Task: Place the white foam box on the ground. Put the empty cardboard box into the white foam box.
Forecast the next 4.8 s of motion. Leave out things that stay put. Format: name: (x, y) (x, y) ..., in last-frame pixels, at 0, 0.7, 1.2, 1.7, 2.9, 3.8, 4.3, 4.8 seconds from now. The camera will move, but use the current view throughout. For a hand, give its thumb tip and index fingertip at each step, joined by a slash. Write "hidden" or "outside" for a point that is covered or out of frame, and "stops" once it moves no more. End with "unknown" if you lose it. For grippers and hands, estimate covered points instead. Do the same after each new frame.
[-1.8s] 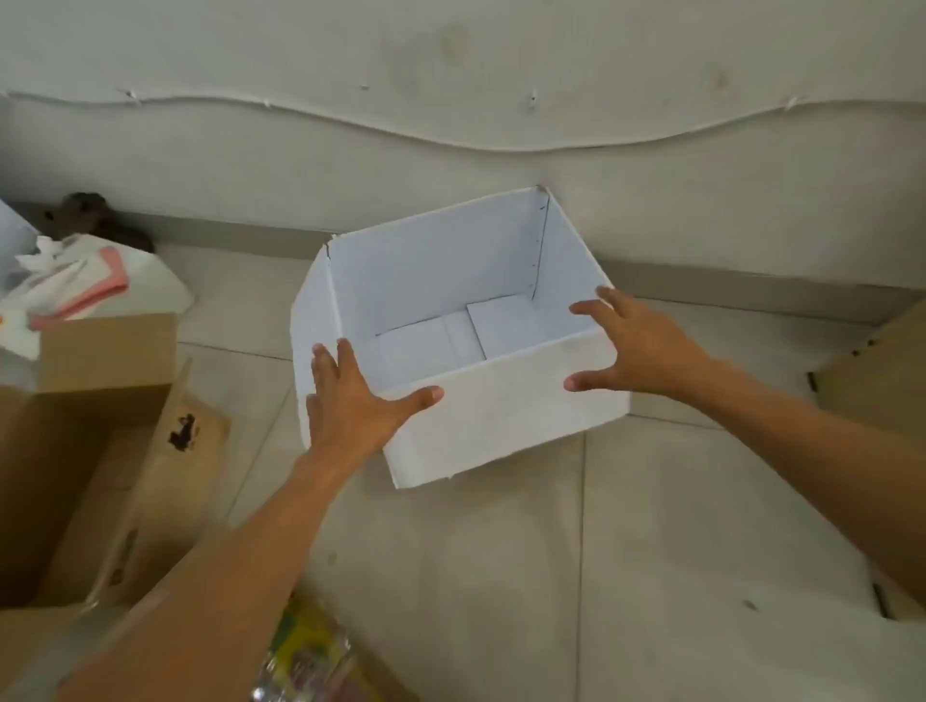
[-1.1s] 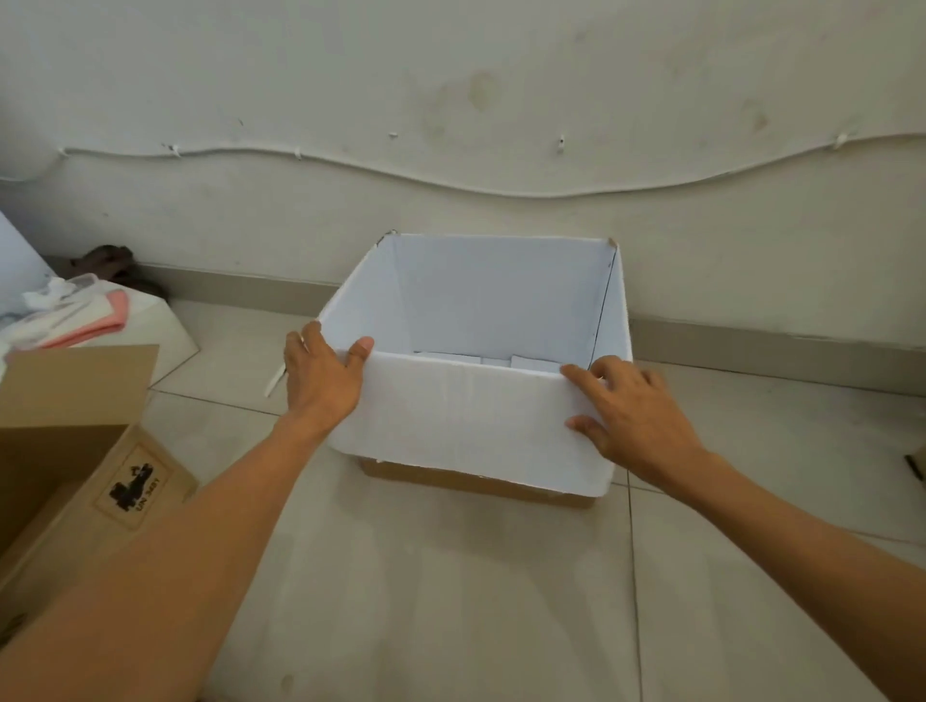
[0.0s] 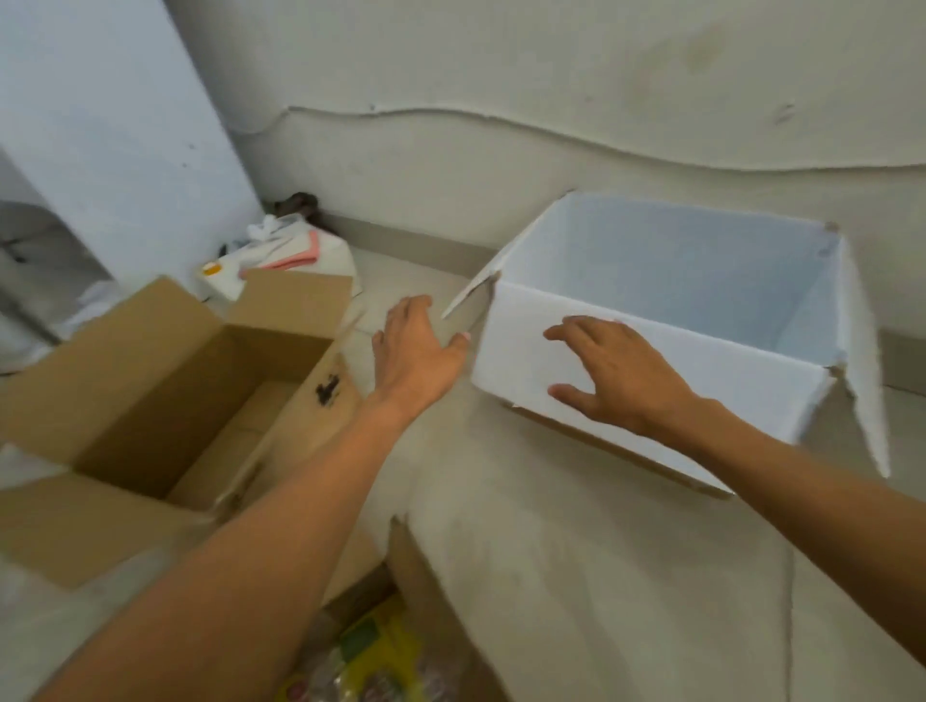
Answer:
plain empty brown cardboard box: (195, 420) (167, 416) (195, 433) (241, 405) (299, 379) (285, 382) stops
small cardboard box with yellow printed interior: (376, 644) (376, 644) (376, 644) (376, 644) (376, 644) (376, 644) outside outside
left hand: (462, 331)/(427, 296) (247, 415)/(239, 443) (293, 468)/(262, 463) (247, 466)/(237, 464) (274, 415)/(238, 420) (227, 480)/(178, 455) outside/(106, 693) outside
right hand: (549, 385)/(546, 329) (320, 295)/(321, 292) (307, 407)/(290, 370) (320, 426)/(316, 396) (284, 464)/(306, 455) (358, 468)/(395, 431) outside (530, 676)/(517, 655)

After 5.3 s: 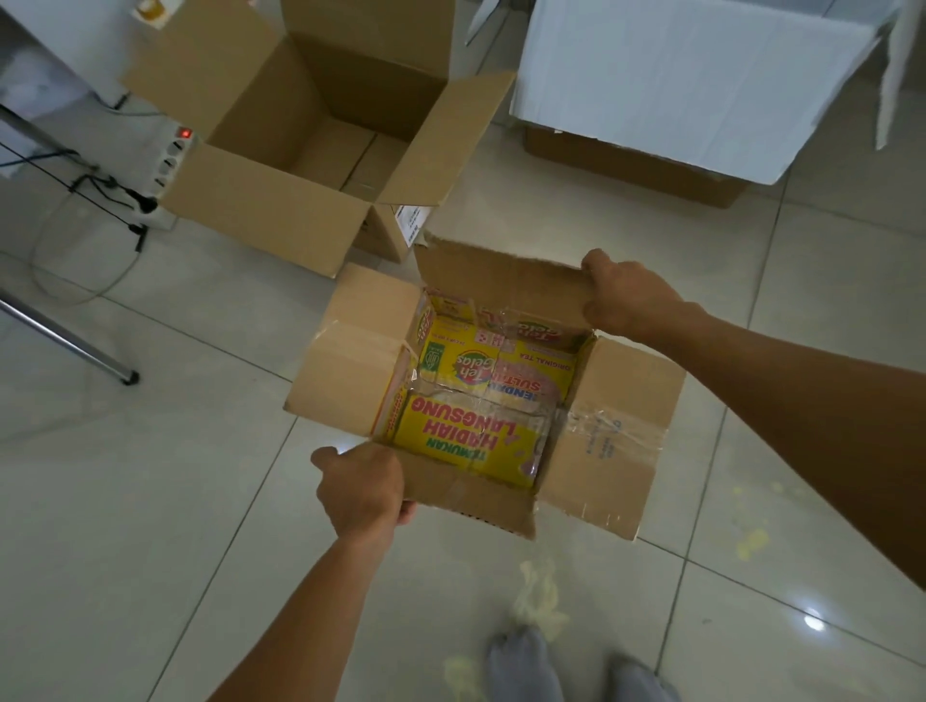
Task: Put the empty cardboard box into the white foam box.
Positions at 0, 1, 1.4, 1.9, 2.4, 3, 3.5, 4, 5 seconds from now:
plain empty brown cardboard box: (326, 130) (303, 99) (326, 124) (278, 86) outside outside outside outside outside
left hand: (378, 455)/(349, 449) (215, 147)/(178, 148) (216, 117)/(198, 129) (132, 46)/(122, 59) outside outside outside outside outside
right hand: (595, 305)/(588, 270) (419, 121)/(466, 124) (406, 116)/(437, 125) (365, 71)/(394, 78) outside outside outside outside outside

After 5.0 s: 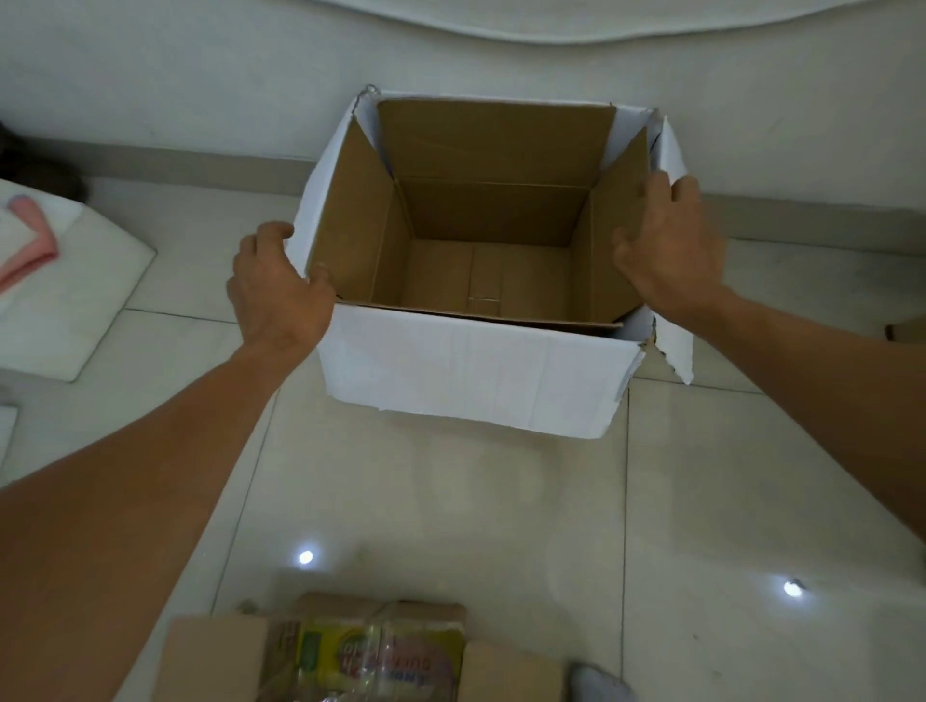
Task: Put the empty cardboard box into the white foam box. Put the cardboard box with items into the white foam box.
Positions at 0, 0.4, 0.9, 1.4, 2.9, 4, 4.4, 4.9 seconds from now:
plain empty brown cardboard box: (489, 239) (488, 219) stops
small cardboard box with yellow printed interior: (376, 654) (376, 654) (376, 654) (375, 677) (395, 212) (463, 243) (466, 248) (473, 260)
left hand: (317, 266)/(286, 227) (283, 464)/(254, 413) outside outside outside (359, 204)/(324, 183) (410, 225)/(409, 215) (442, 296)/(415, 279)
right hand: (627, 226)/(649, 189) (561, 434)/(590, 409) outside outside (810, 189)/(849, 164) (576, 226)/(610, 214) (528, 257)/(529, 230) (536, 294)/(549, 273)

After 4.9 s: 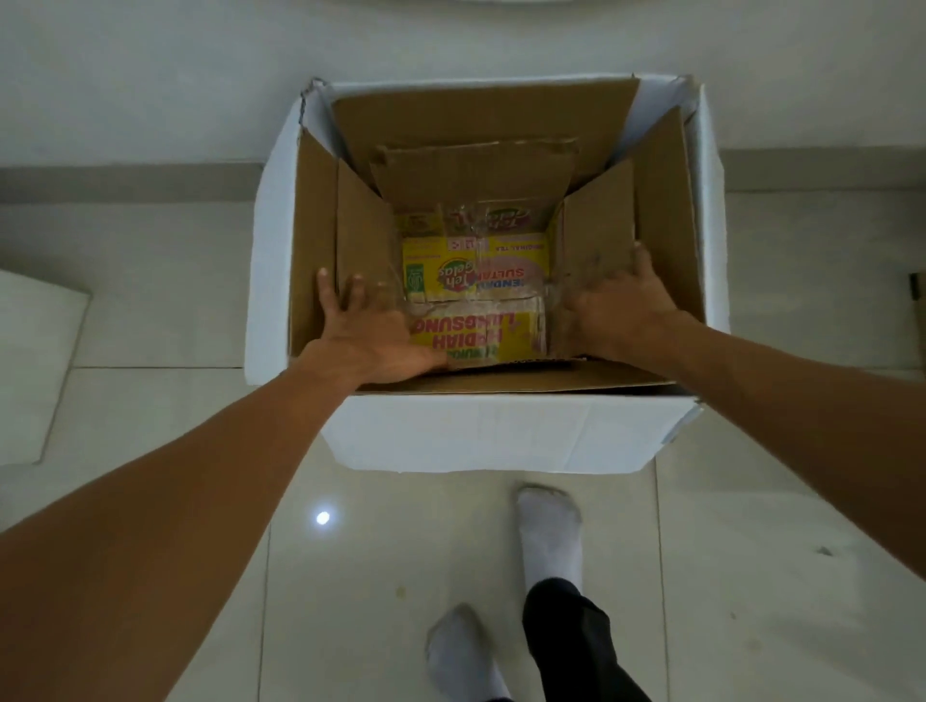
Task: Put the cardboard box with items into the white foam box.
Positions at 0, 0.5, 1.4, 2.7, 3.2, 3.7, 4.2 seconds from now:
large white box: (489, 362) (489, 362) (489, 362) (647, 429) (796, 450) (869, 433) (881, 432)
plain empty brown cardboard box: (489, 239) (489, 239) (489, 239) (738, 375) outside outside outside
small cardboard box with yellow printed interior: (475, 282) (478, 279) (478, 279) (703, 402) (894, 434) outside outside
left hand: (454, 354)/(414, 321) (490, 400)/(507, 359) (383, 351)/(366, 291) (549, 445)/(544, 429) (757, 476)/(735, 454) (842, 461)/(868, 470) (856, 449)/(883, 468)
right hand: (560, 330)/(568, 295) (522, 253)/(511, 258) (613, 316)/(594, 283) (924, 445)/(919, 436) outside outside outside

